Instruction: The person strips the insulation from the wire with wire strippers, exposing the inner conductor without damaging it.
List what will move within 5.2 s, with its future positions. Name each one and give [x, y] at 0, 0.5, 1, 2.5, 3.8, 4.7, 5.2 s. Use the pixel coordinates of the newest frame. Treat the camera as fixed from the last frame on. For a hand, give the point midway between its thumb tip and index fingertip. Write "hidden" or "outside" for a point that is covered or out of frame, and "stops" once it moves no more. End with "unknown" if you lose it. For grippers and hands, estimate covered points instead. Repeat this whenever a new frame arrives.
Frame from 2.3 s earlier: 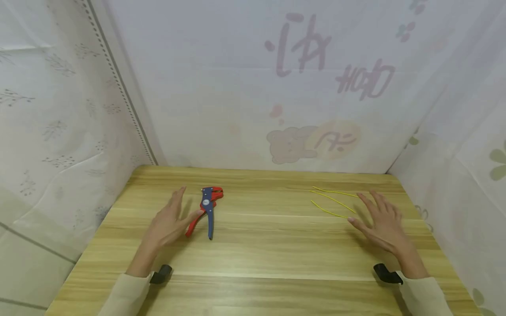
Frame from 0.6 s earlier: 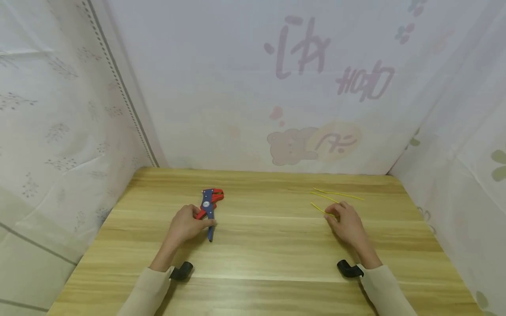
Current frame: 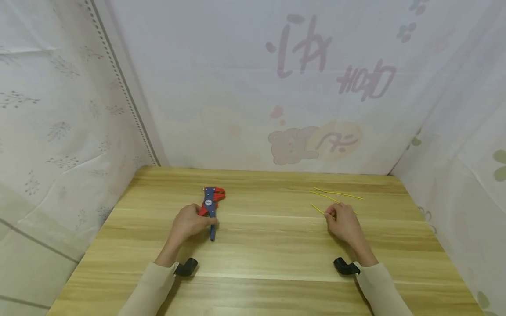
red and blue wire stripper: [210, 205] [214, 206] [218, 207] [240, 210] [252, 212] [255, 215] [255, 216]
yellow wire: [327, 216] [328, 214] [326, 210] [312, 204] [302, 198] [298, 200] [295, 201]
left hand: [203, 221] [211, 224] [216, 223] [246, 223] [260, 229] [261, 232] [261, 233]
right hand: [323, 216] [325, 213] [317, 211] [302, 204] [292, 198] [288, 200] [286, 201]

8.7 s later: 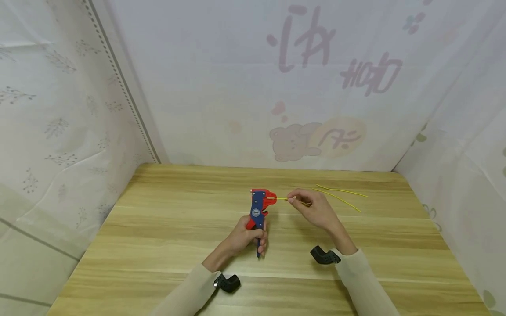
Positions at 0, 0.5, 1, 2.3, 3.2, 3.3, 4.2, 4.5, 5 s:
yellow wire: [291, 200] [293, 201] [293, 201] [293, 201] [297, 196] [300, 195] [318, 199] [321, 203] [325, 208]
right hand: [283, 201] [285, 201] [285, 201] [284, 201] [288, 197] [290, 196] [309, 199] [313, 203] [319, 208]

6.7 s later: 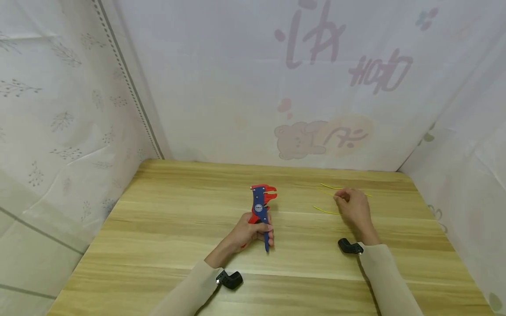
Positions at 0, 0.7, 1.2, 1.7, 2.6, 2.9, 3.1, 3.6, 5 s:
yellow wire: [334, 195] [335, 196] [329, 194] [321, 194] [313, 193] [312, 194] [312, 194] [310, 194] [307, 196]
right hand: [333, 197] [330, 196] [322, 195] [312, 195] [304, 195] [302, 196] [301, 197] [297, 198] [293, 201]

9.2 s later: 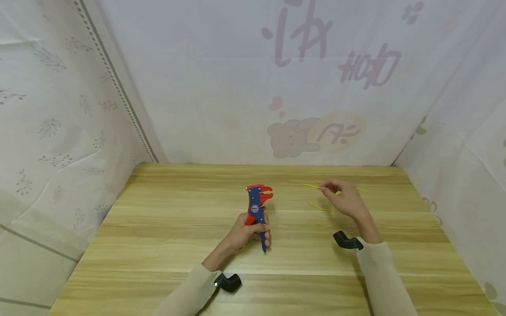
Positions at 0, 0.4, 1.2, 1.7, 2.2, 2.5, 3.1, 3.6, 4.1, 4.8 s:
yellow wire: [324, 189] [332, 191] [336, 201] [338, 201] [333, 202] stops
yellow wire: [359, 189] [359, 189] [359, 189] [359, 189] [359, 189] [359, 189] [359, 189] [326, 193] [325, 194] [322, 196]
right hand: [316, 188] [324, 192] [329, 201] [333, 202] [330, 197] [331, 190] [330, 187] [329, 189] [330, 189] [327, 184]

